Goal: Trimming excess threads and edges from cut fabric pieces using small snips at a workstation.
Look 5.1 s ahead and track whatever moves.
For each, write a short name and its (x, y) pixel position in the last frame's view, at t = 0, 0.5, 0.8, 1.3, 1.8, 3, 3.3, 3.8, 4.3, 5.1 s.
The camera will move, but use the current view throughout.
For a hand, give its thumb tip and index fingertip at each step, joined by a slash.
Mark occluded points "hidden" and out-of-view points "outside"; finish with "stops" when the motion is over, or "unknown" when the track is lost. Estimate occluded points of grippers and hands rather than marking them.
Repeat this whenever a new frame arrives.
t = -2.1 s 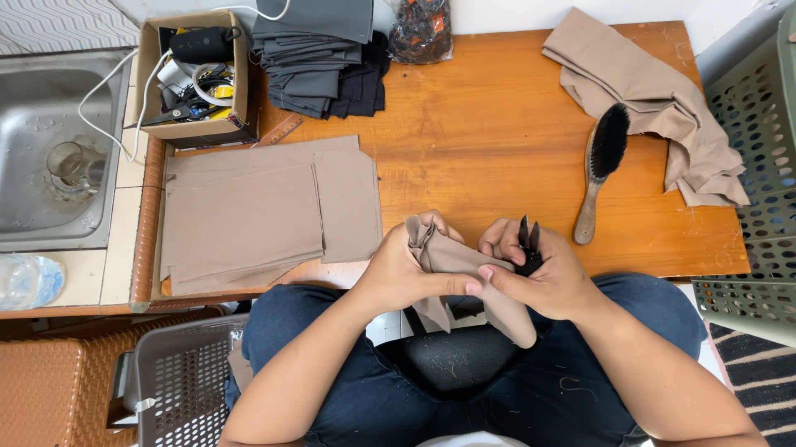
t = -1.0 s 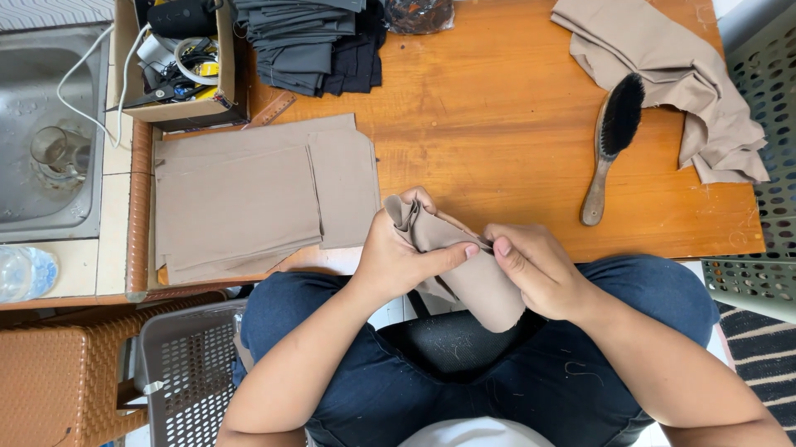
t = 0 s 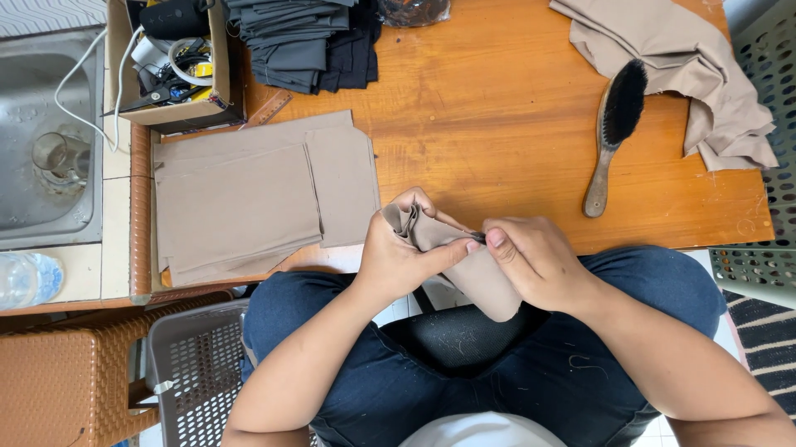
left hand: (474, 247)/(433, 229) (474, 247)/(434, 230) (475, 247)/(435, 230) (470, 252)/(434, 233) (474, 256)/(442, 231) (473, 236)/(440, 226) (472, 237)/(440, 227) (472, 237)/(439, 224) (476, 236)/(443, 226) (478, 250)/(450, 233)
right hand: (498, 229)/(486, 257) (500, 225)/(500, 265) (501, 221)/(499, 263) (497, 220)/(493, 267) (493, 223)/(498, 265) (495, 217)/(500, 258) stops

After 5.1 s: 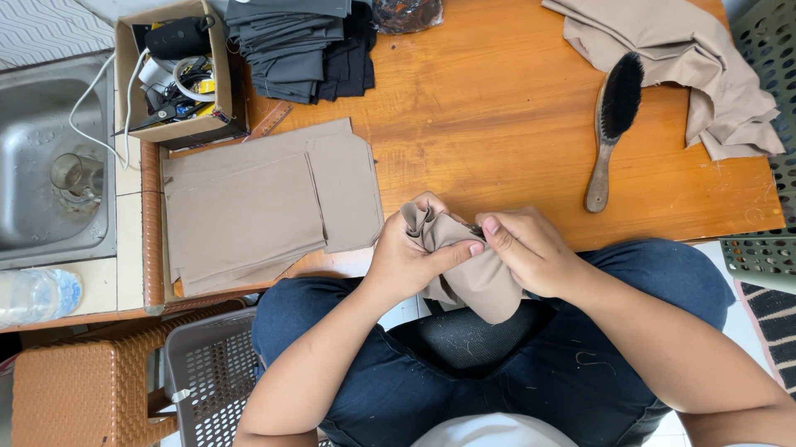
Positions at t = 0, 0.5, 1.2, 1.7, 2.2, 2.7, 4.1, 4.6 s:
beige fabric piece: (465, 264) (464, 265) (464, 264) (466, 264) (467, 266) (466, 267) (473, 253) (461, 233)
black thread snips: (479, 231) (477, 231) (478, 226) hidden hidden hidden (536, 182) (534, 190)
left hand: (474, 249)/(445, 233) (477, 252)/(449, 236) (482, 247)/(452, 233) (472, 239)/(461, 233) (474, 241)/(464, 233) (474, 240)/(463, 231) (446, 204)/(451, 186) (414, 196)/(401, 167)
right hand: (493, 214)/(501, 257) (492, 219)/(493, 256) (492, 213)/(498, 254) (491, 210)/(500, 259) (484, 210)/(499, 260) (486, 206)/(494, 254) (485, 199)/(536, 202) (481, 204)/(529, 215)

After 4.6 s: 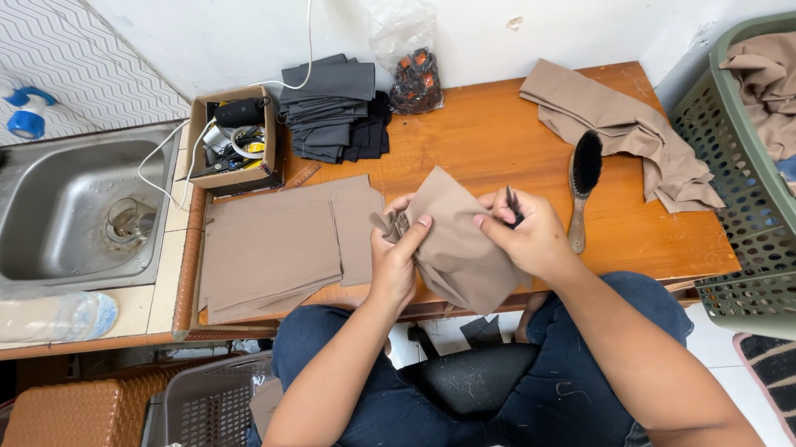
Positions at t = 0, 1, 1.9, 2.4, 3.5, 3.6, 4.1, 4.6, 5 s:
beige fabric piece: (460, 245) (475, 274) (464, 282) (454, 281) (469, 276) stops
black thread snips: (512, 209) (512, 218) (518, 216) (514, 212) (520, 227) (518, 224) (519, 228) (523, 211) (519, 210)
left hand: (424, 216)/(414, 198) (428, 210)/(429, 212) (463, 259)/(453, 229) (466, 254)/(461, 239) (475, 263)/(469, 253) (470, 261)/(465, 251) (475, 257)/(471, 253) (470, 252)/(466, 254) (466, 247)/(462, 255)
right hand: (474, 221)/(510, 226) (487, 242)/(516, 233) (482, 243)/(519, 235) (485, 224)/(512, 227) (484, 249)/(523, 248) (484, 246)/(521, 244) (487, 242)/(521, 244) (482, 230)/(524, 230) (478, 227)/(520, 228)

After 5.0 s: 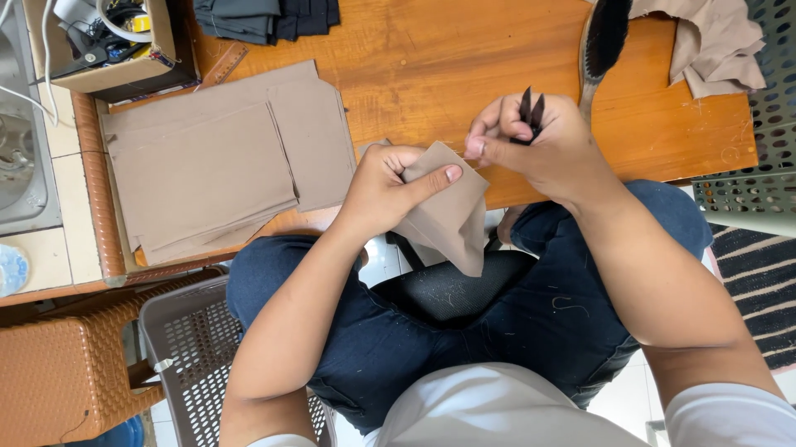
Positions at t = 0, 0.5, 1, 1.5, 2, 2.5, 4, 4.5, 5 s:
black thread snips: (529, 118) (534, 112) (526, 121) (529, 117) (526, 118) (532, 119) (531, 110) (514, 133) (520, 129)
left hand: (450, 171)/(444, 182) (457, 172)/(452, 181) (458, 174)/(450, 185) (457, 178)/(447, 191) (455, 172)/(449, 183) (447, 166)/(439, 180) (430, 148)/(439, 170) (456, 171)/(463, 185) (462, 167)/(470, 184)
right hand: (467, 145)/(528, 147) (476, 132)/(532, 137) (470, 135)/(523, 144) (478, 126)/(531, 137) (468, 136)/(525, 143) (471, 137)/(529, 143) (487, 120)/(528, 140) (456, 168)/(517, 164) (469, 149)/(526, 154)

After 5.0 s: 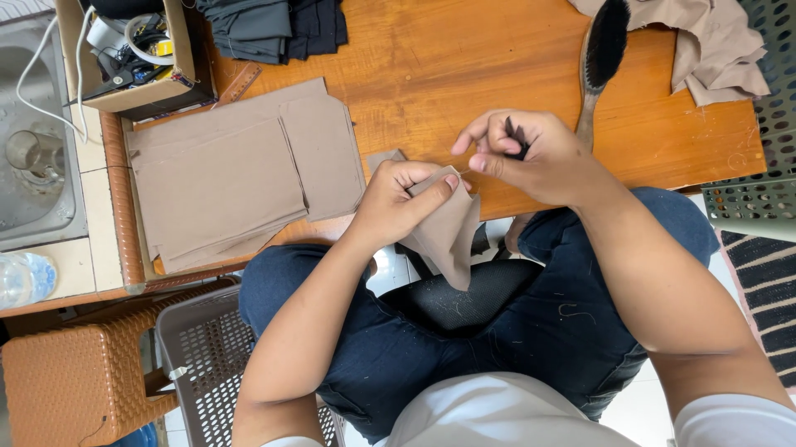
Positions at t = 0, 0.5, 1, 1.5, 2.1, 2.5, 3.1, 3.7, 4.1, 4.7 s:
black thread snips: (515, 139) (508, 152) (515, 137) (516, 135) (516, 133) (515, 138) (528, 127) (514, 144) (612, 75) (513, 148)
left hand: (461, 176)/(468, 193) (454, 180)/(461, 190) (443, 152)/(453, 176) (460, 185)/(443, 173) (453, 178)/(444, 165) (437, 155)/(427, 154) (456, 184)/(449, 182) (464, 194)/(483, 200) (455, 187)/(480, 198) (406, 135)/(419, 165)
right hand: (467, 159)/(521, 163) (464, 169)/(516, 175) (465, 157)/(517, 161) (464, 164)/(518, 166) (469, 152)/(522, 158) (461, 173)/(513, 165) (474, 136)/(531, 147) (476, 140)/(524, 154) (565, 69)/(605, 89) (470, 191)/(521, 175)

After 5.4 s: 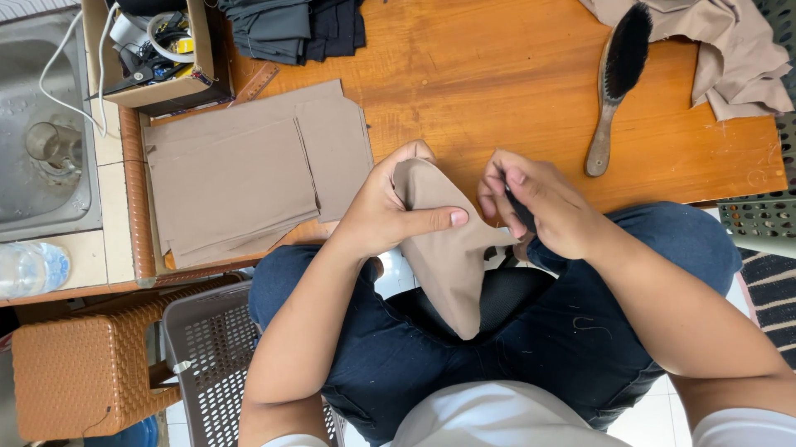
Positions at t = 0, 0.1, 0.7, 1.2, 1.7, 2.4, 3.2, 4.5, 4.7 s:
black thread snips: (520, 209) (514, 222) (489, 211) (484, 214) (485, 219) hidden hidden hidden hidden
left hand: (464, 217)/(435, 186) (463, 218)/(431, 187) (447, 197)/(416, 169) (446, 197)/(417, 169) (448, 195)/(419, 170) (446, 191)/(422, 166) (451, 194)/(436, 161) (462, 202)/(445, 161) (462, 204)/(447, 163)
right hand: (511, 165)/(496, 204) (505, 180)/(486, 219) (484, 181)/(476, 231) (481, 182)/(483, 232) (478, 179)/(484, 230) (474, 180)/(480, 228) (476, 179)/(476, 226) (476, 176)/(468, 217) (473, 176)/(464, 214)

